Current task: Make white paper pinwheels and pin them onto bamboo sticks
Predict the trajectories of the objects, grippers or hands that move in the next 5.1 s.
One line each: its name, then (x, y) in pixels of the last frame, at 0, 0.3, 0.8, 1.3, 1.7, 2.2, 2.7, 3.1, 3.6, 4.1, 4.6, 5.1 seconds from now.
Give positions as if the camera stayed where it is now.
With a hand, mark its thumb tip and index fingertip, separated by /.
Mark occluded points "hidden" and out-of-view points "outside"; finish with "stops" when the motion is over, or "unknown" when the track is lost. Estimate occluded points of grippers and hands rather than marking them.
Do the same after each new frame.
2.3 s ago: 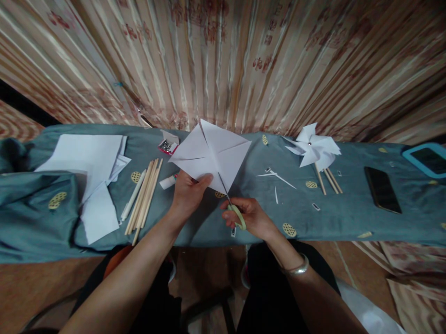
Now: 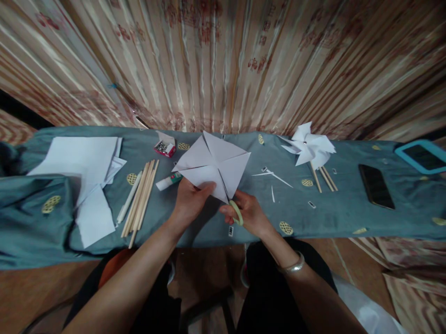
white paper square with diagonal slits (pinwheel): (214, 165) (214, 164) (203, 174) (213, 191) (210, 192) (210, 192) (210, 192) (210, 192) (211, 188) (208, 188) (212, 188) (213, 188)
green-handled scissors: (231, 203) (230, 206) (268, 203) (276, 191) (272, 185) (279, 193) stops
green and white glue stick: (171, 179) (171, 179) (171, 179) (171, 179) (170, 180) (182, 182) (240, 185) (230, 171) (228, 171) (215, 173) (234, 169) (239, 173)
white glue stick cap: (160, 186) (160, 186) (160, 186) (160, 186) (159, 185) (167, 188) (170, 188) (171, 176) stops
left hand: (217, 184)/(211, 176) (216, 184)/(209, 175) (206, 190)/(198, 179) (204, 210)/(193, 180) (164, 189)/(160, 173) (176, 189)/(177, 180) (179, 193)/(179, 178) (176, 179)/(175, 167) (214, 215)/(218, 198) (212, 201)/(209, 181) (218, 201)/(220, 186) (215, 204)/(220, 193)
right hand: (216, 210)/(217, 200) (214, 216)/(217, 201) (263, 208)/(268, 196) (282, 197)/(289, 190) (272, 193)/(276, 189) (228, 205)/(228, 197) (243, 177)/(240, 184) (235, 170)/(231, 175) (236, 170)/(230, 177) (227, 175)/(221, 177) (244, 178)/(240, 171) (250, 182)/(249, 175)

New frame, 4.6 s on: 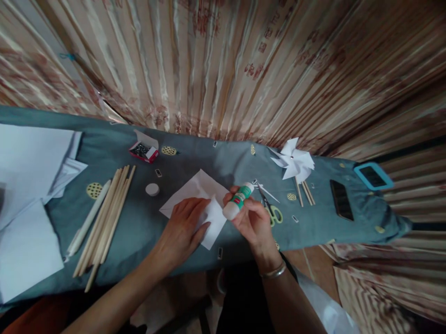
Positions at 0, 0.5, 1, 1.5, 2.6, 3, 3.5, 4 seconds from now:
green and white glue stick: (238, 199) (242, 204) (221, 197) (207, 193) (189, 199) (191, 201) (198, 200) (200, 199)
left hand: (209, 222)/(212, 204) (205, 224)/(211, 211) (209, 241)/(214, 218) stops
right hand: (243, 202)/(237, 192) (249, 207)/(247, 197) (224, 195)/(226, 196) (211, 193)/(216, 197) (199, 201)/(205, 201) (200, 205)/(206, 206) (204, 204)/(210, 202) (206, 202)/(212, 200)

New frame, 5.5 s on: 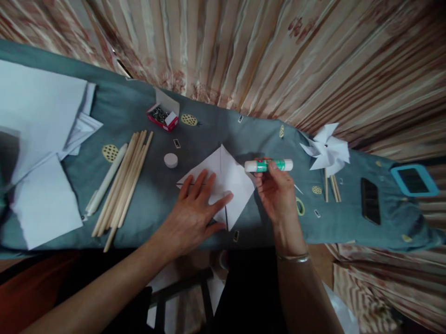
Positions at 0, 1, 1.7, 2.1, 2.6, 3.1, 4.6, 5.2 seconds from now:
white paper square with diagonal slits (pinwheel): (222, 186) (240, 197) (240, 197) (240, 197) (240, 197) (240, 197) (244, 190) (246, 184)
green and white glue stick: (268, 166) (244, 178) (236, 180) (235, 183) (229, 186) (165, 155) (166, 161) (166, 161)
white glue stick cap: (171, 161) (193, 166) (205, 173) (204, 175) (203, 183) (141, 163) (149, 178) (149, 178)
left hand: (222, 223)/(231, 197) (199, 172)/(193, 155) (210, 182)/(204, 164) (209, 184)/(201, 166) (212, 194)/(205, 175) (160, 167)/(153, 157) (213, 221)/(218, 213) (217, 204)/(217, 201)
right hand: (269, 163)/(265, 163) (258, 185)/(252, 175) (251, 181)/(244, 177) (247, 184)/(241, 179) (239, 191)/(234, 182) (238, 191)/(237, 181) (231, 219)/(223, 216) (231, 203)/(227, 203)

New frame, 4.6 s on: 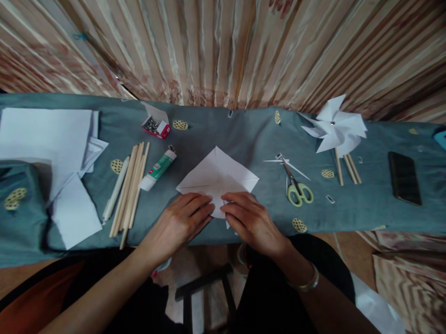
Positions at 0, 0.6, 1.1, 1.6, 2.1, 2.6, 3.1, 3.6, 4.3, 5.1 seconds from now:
left hand: (210, 216)/(215, 208) (211, 200)/(213, 197) (213, 199)/(216, 202) (212, 200)/(216, 201) (215, 201)/(217, 201) (217, 202)/(218, 199) (202, 200)/(209, 194) (215, 218)/(218, 214) (215, 220)/(222, 206) (215, 218)/(220, 212)
right hand: (227, 213)/(219, 211) (225, 198)/(223, 199) (232, 198)/(220, 193) (232, 196)/(218, 191) (228, 196)/(216, 189) (237, 189)/(227, 175) (251, 200)/(241, 192) (252, 205)/(233, 197) (226, 196)/(223, 199) (225, 194)/(221, 198)

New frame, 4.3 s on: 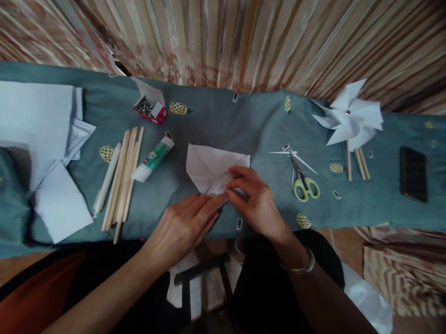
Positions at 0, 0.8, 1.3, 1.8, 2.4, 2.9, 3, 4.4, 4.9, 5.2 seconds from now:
right hand: (228, 189)/(224, 192) (227, 187)/(223, 191) (226, 187)/(223, 190) (225, 189)/(214, 185) (218, 192)/(211, 186) (252, 171)/(244, 153) (252, 177)/(245, 162) (232, 198)/(229, 199) (226, 191)/(223, 194) (224, 191)/(223, 193)

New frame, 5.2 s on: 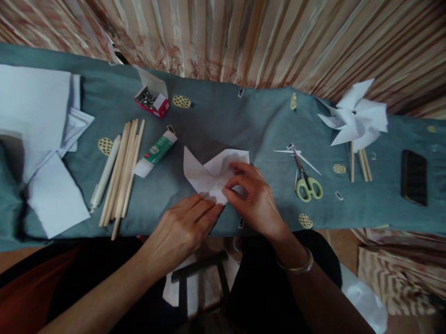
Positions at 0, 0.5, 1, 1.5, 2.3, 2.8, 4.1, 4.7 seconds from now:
white paper square with diagonal slits (pinwheel): (215, 176) (215, 176) (215, 176) (215, 176) (222, 180) (217, 179) (213, 187) (211, 185)
left hand: (213, 219)/(222, 207) (214, 218)/(223, 207) (215, 218)/(223, 208) (215, 218)/(223, 208) (209, 217)/(219, 209) (189, 196)/(200, 190) (204, 223)/(208, 222) (211, 224)/(213, 216)
right hand: (227, 189)/(226, 191) (227, 188)/(226, 191) (228, 188)/(215, 185) (230, 195)/(215, 184) (256, 171)/(251, 147) (255, 181)/(252, 167) (257, 213)/(238, 208) (230, 199)/(222, 199)

